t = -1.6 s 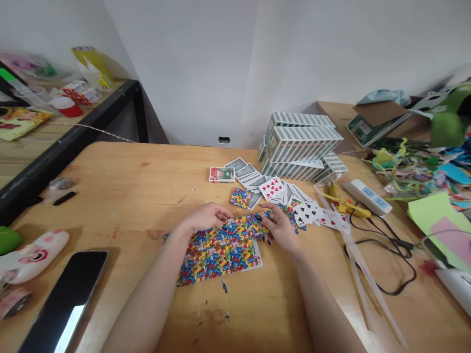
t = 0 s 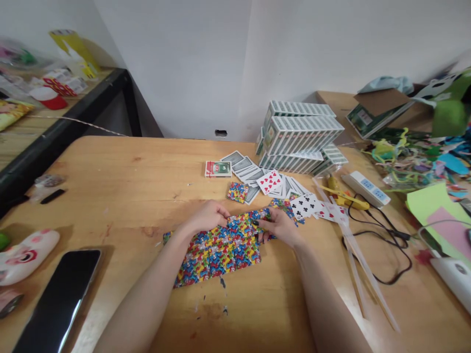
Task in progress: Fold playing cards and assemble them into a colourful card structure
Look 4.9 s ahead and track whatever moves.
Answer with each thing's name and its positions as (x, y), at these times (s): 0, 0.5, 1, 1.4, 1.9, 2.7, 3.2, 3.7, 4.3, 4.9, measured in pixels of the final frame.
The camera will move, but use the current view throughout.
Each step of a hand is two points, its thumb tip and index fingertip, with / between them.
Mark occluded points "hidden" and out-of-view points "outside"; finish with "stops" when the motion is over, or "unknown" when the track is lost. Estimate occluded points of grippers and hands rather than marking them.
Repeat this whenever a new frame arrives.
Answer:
colourful woven playing-card panel: (216, 252) (217, 251) (217, 252) (216, 249) (207, 238) (209, 236) (207, 235) (204, 234) stops
small colourful folded card piece: (260, 220) (257, 220) (257, 220) (256, 219) (258, 218) (263, 225) (266, 223) (265, 223) (271, 225) (271, 227)
left hand: (227, 226)/(232, 225) (227, 225)/(232, 224) (226, 226)/(232, 226) (229, 223)/(234, 220) (241, 216)/(246, 206) (257, 248)/(249, 211) (256, 248)/(249, 211) (248, 234)/(246, 209) (245, 229)/(245, 208) (250, 261)/(245, 212)
right hand: (257, 222)/(260, 220) (257, 219)/(262, 223) (254, 220)/(259, 224) (255, 218)/(258, 221) (258, 214)/(259, 215) (269, 216)/(267, 209) (269, 233)/(276, 209) (266, 233)/(274, 224) (273, 219)/(276, 224) (277, 224)/(279, 222)

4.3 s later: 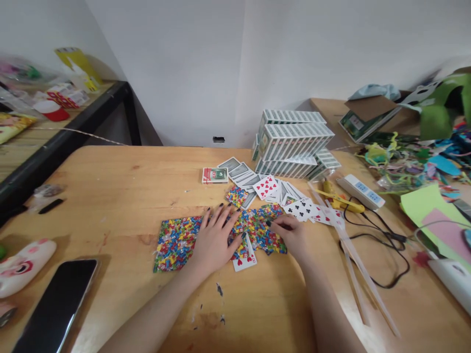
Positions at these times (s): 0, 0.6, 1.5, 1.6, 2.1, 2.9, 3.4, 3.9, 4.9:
left hand: (241, 235)/(242, 214) (247, 267)/(241, 217) (247, 260)/(239, 216) (247, 260)/(239, 216) (246, 258)/(240, 216) stops
right hand: (270, 224)/(273, 229) (272, 229)/(275, 227) (273, 243)/(276, 247) (272, 243)/(277, 247) (267, 237)/(277, 244) (267, 235)/(277, 239) (262, 233)/(272, 240) (259, 234)/(271, 240) (259, 235)/(267, 240)

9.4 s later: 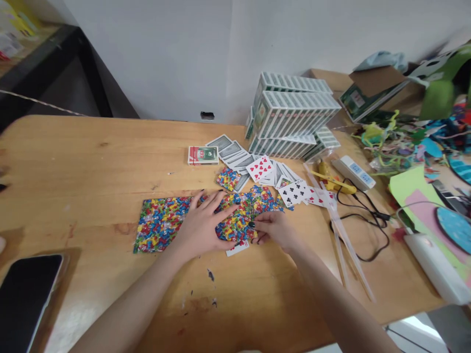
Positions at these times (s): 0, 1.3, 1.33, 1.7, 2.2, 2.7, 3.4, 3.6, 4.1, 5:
colourful woven playing-card panel: (188, 223) (188, 223) (188, 223) (193, 226) (192, 224) (206, 255) (222, 247) (222, 247) (222, 251) (225, 235)
small colourful folded card piece: (252, 218) (252, 215) (252, 215) (257, 212) (265, 214) (266, 217) (281, 223) stops
left hand: (234, 242)/(239, 207) (239, 232)/(239, 204) (239, 231)/(239, 205) (244, 238)/(238, 206) (238, 239)/(243, 222) (169, 181)/(177, 181) (204, 197)/(207, 186) (208, 200)/(210, 186) (210, 202)/(213, 191) (197, 206)/(204, 188)
right hand: (251, 226)/(255, 224) (247, 218)/(260, 229) (248, 218)/(259, 229) (256, 210)/(261, 224) (272, 208)/(268, 219) (271, 203)/(260, 211) (236, 196)/(231, 186) (236, 197)/(231, 187) (233, 204)/(230, 188) (249, 202)/(243, 184)

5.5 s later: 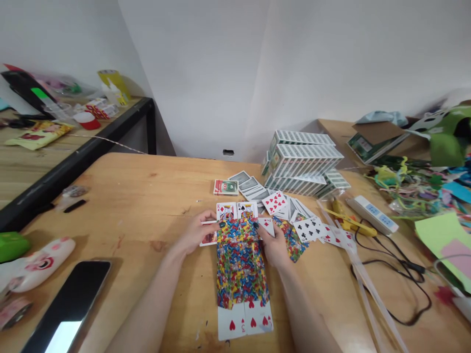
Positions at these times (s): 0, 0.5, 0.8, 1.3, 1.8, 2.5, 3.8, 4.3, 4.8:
colourful woven playing-card panel: (242, 267) (244, 268) (240, 225) (235, 215) (236, 214) (267, 216) (272, 221) (271, 220) (274, 223)
left hand: (223, 227)/(219, 223) (224, 229)/(220, 223) (206, 211)/(202, 209) (204, 210)/(199, 210) (204, 213)/(202, 208) (234, 229)/(233, 222) (230, 223)/(234, 220) (239, 231)/(243, 231) (238, 226)/(241, 231)
right hand: (258, 227)/(257, 219) (260, 227)/(259, 220) (285, 220)/(258, 222) (268, 230)/(264, 219) (270, 226)/(268, 219) (253, 229)/(255, 218) (261, 230)/(251, 231) (253, 230)/(256, 220) (252, 230)/(255, 219)

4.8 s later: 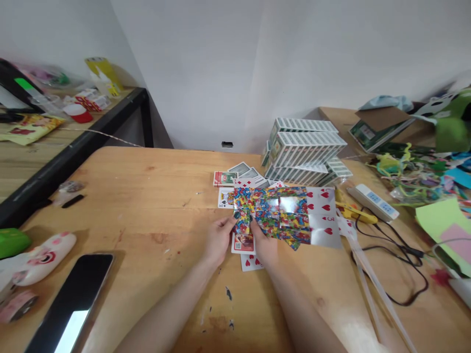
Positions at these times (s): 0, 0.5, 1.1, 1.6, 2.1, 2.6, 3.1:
left hand: (238, 217)/(242, 221) (236, 216)/(237, 225) (231, 216)/(235, 215) (237, 224)/(242, 210) (235, 218)/(238, 211) (231, 216)/(233, 219) (236, 223)/(239, 209)
right hand: (253, 220)/(255, 210) (246, 223)/(244, 220) (243, 223)/(241, 219) (247, 221)/(247, 213) (246, 220)/(248, 212) (242, 223)/(244, 211) (249, 220)/(251, 210)

